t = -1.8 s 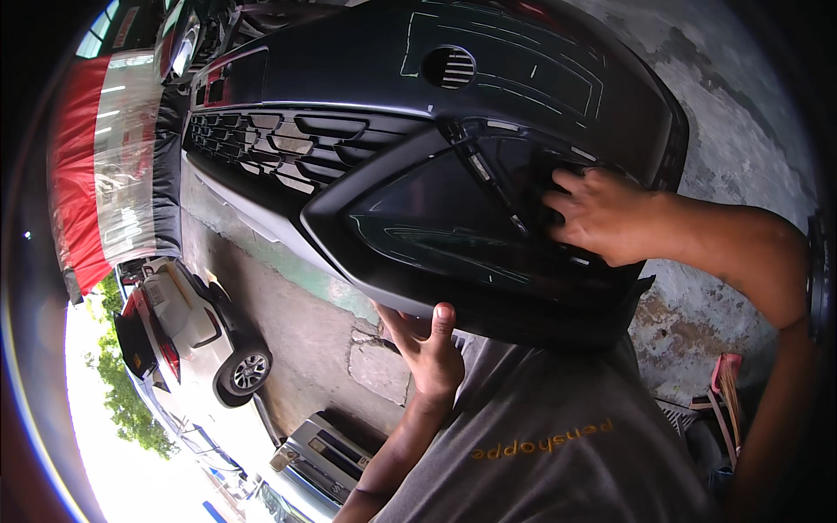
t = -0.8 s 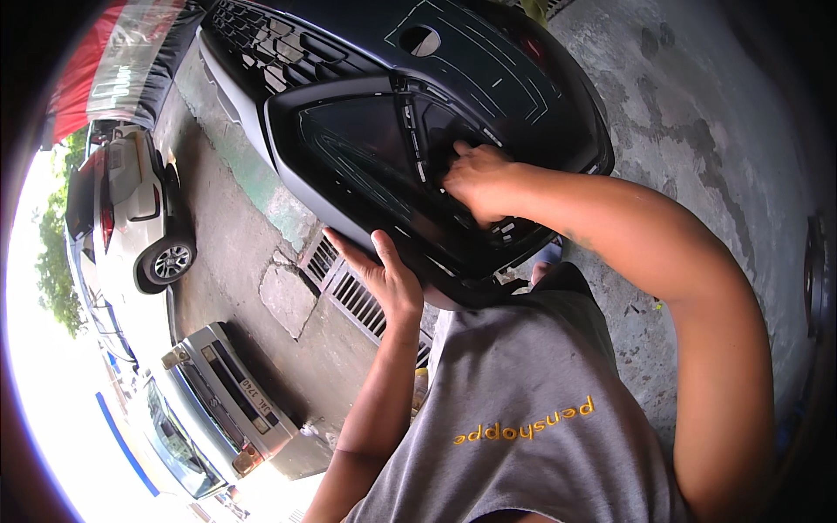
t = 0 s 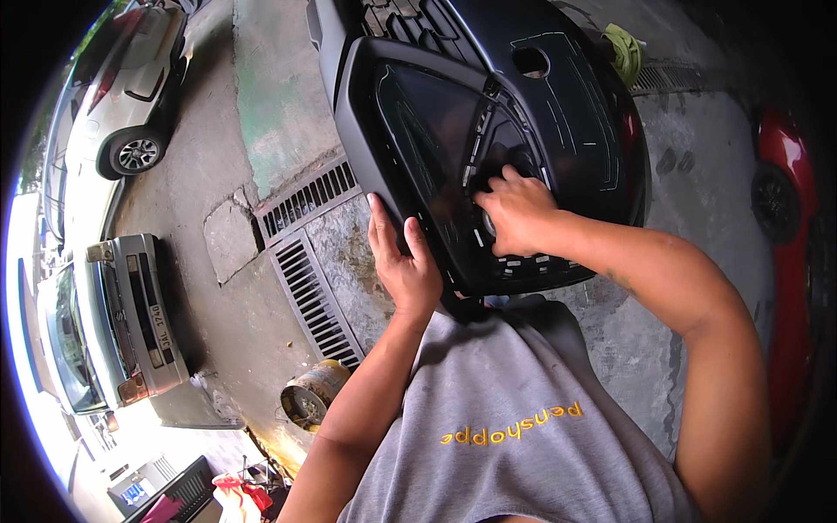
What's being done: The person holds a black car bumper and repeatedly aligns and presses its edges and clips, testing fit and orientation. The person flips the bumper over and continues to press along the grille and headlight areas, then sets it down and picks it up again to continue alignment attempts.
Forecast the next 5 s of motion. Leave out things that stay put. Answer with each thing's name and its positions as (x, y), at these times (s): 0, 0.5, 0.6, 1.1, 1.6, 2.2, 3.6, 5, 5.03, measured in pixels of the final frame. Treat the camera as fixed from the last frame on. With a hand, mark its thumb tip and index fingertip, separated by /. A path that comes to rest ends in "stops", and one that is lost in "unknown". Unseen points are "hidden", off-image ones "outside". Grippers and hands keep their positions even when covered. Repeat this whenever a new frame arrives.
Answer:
black car bumper: (464, 111) (458, 83) (462, 80) (463, 82) (460, 87) (461, 82) (471, 88) (484, 103) (486, 104)
left hand: (411, 218)/(368, 193) (415, 221)/(357, 203) (423, 220)/(364, 201) (421, 215)/(370, 189) (414, 211)/(357, 185) (391, 226)/(364, 202) outside (330, 196)/(314, 187) (341, 213)/(324, 201)
right hand: (505, 245)/(490, 206) (504, 251)/(487, 204) (507, 249)/(490, 205) (508, 243)/(489, 198) (505, 245)/(482, 193) (490, 249)/(472, 210) (508, 238)/(488, 209) (519, 234)/(496, 186) (519, 235)/(494, 186)

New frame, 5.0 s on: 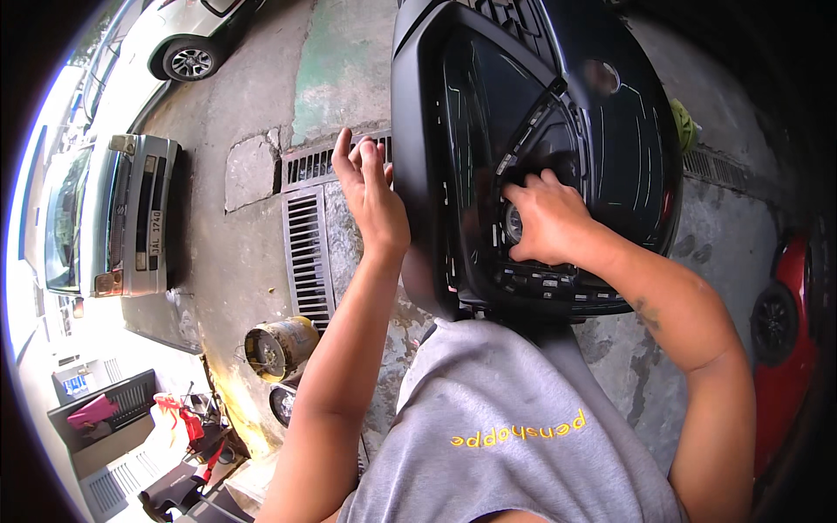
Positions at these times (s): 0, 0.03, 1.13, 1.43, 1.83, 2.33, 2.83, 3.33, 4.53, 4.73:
black car bumper: (530, 118) (531, 119) (528, 132) (513, 146) (477, 153) (468, 144) (494, 119) (476, 117) (522, 74) (532, 68)
left hand: (361, 150)/(348, 140) (365, 169)/(352, 156) (411, 243)/(394, 218) (382, 238)/(379, 216) (343, 257)/(336, 229) (362, 252)/(355, 229) (222, 282)/(242, 232) (306, 237)/(284, 186) (443, 118)/(401, 74) (452, 121)/(400, 85)
right hand: (522, 247)/(515, 196) (521, 248)/(514, 196) (520, 250)/(512, 191) (515, 242)/(507, 180) (500, 221)/(489, 160) (498, 225)/(488, 166) (498, 229)/(491, 166) (498, 231)/(495, 171) (505, 243)/(498, 191) (518, 241)/(510, 192)

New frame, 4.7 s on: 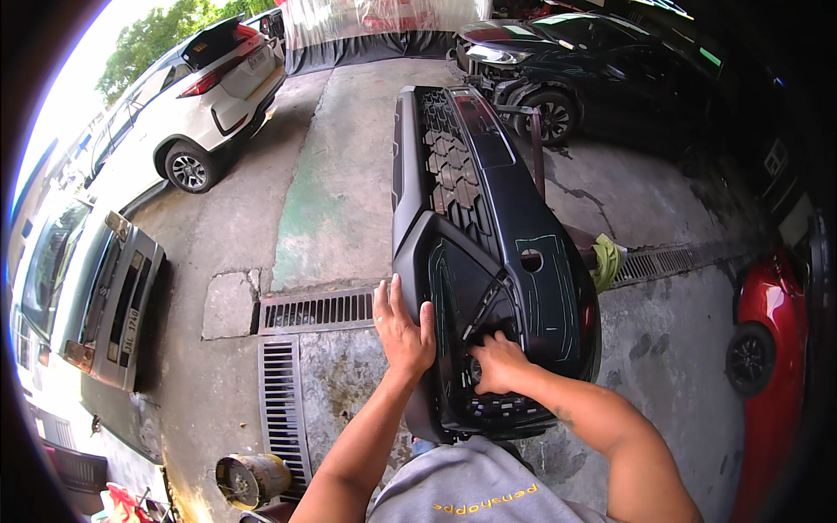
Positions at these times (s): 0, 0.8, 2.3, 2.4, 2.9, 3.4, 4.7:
black car bumper: (488, 255) (489, 252) (479, 255) (481, 253) (508, 260) (505, 279) (497, 252)
left hand: (430, 306)/(394, 277) (375, 382)/(353, 369) (388, 448)/(350, 430) (375, 456)/(344, 444) (346, 484)/(335, 483) (337, 472)/(328, 469) (378, 494)/(365, 494)
right hand: (481, 389)/(473, 352) (485, 381)/(479, 346) (458, 374)/(452, 334) (461, 373)/(455, 332) (512, 372)/(504, 332) (503, 383)/(500, 354) outside

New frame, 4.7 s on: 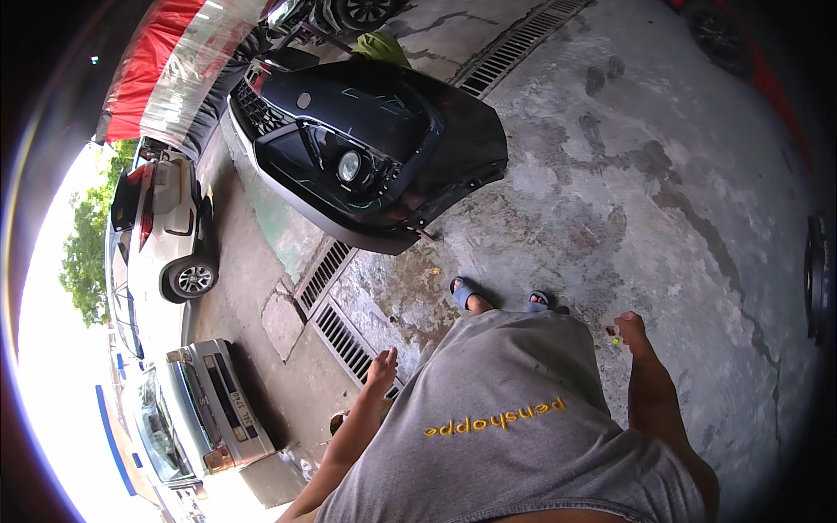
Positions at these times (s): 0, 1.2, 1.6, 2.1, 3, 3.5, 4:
left hand: (393, 350)/(393, 359) (389, 358)/(387, 358) (375, 385)/(379, 389) (385, 377)/(390, 380) (320, 313)/(326, 314) (304, 275)/(308, 279) (273, 209)/(278, 212)
right hand: (613, 321)/(617, 318) (585, 310)/(590, 310) (501, 306)/(515, 304) (488, 301)/(500, 295) (328, 118)/(333, 115) (335, 125)/(333, 117) (286, 70)/(291, 56)

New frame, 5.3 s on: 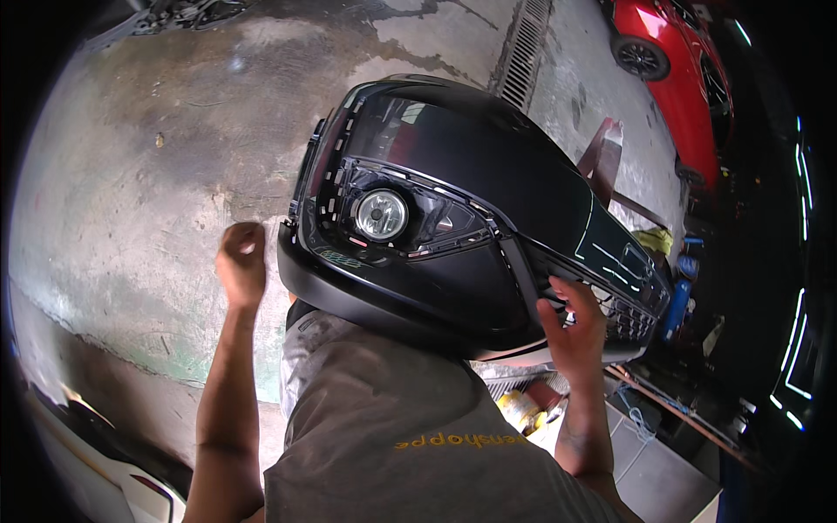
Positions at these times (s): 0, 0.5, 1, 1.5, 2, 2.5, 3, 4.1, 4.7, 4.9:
black car bumper: (471, 222) (482, 221) (487, 222) (489, 230) (475, 231) (457, 219) (457, 225) (459, 228) stops
left hand: (266, 234)/(264, 231) (488, 254)/(497, 226) (484, 247)/(492, 230) (475, 245)/(484, 233) (308, 193)/(310, 187) (271, 194)/(270, 194) (295, 178)/(303, 196) (298, 181)/(303, 199) (297, 181)/(305, 199) (287, 182)/(298, 199)
right hand: (546, 303)/(556, 283) (519, 293)/(534, 281) (519, 290)/(533, 281) (525, 279)/(534, 281) (529, 283)/(538, 283) (519, 261)/(527, 241) (515, 258)/(521, 238) (515, 258)/(516, 239) (516, 245)/(515, 230) (518, 236)/(515, 220)

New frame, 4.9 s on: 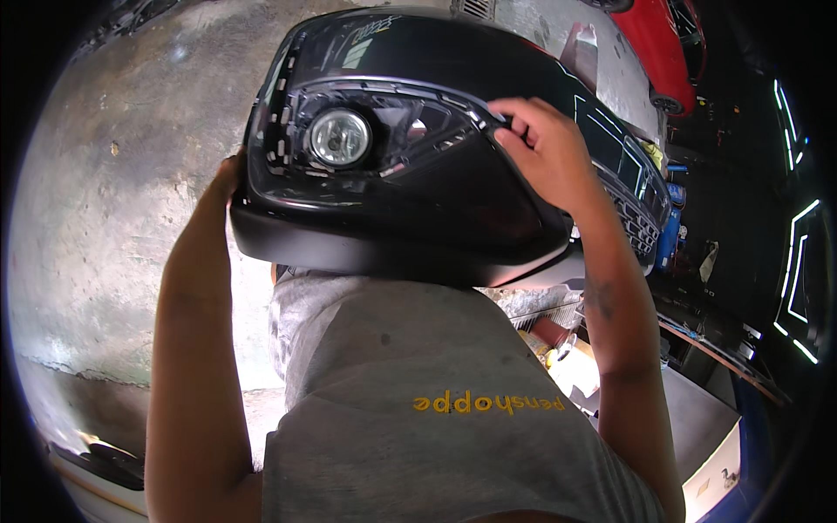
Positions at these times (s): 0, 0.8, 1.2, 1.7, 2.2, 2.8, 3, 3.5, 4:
black car bumper: (438, 150) (444, 155) (448, 148) (443, 152) (442, 158) (435, 163) (430, 166) (434, 164) (441, 167)
left hand: (243, 144)/(258, 160) (238, 159)/(242, 170) (239, 155)/(246, 172) (234, 154)/(244, 175) (229, 162)/(246, 179) (232, 165)/(250, 183) (231, 165)/(248, 183) (228, 165)/(245, 181) (235, 162)/(252, 175)
right hand: (502, 133)/(495, 116) (522, 124)/(512, 107) (542, 120)/(522, 109) (536, 119)/(520, 111) (534, 143)/(525, 118) (539, 172)/(543, 173) stops

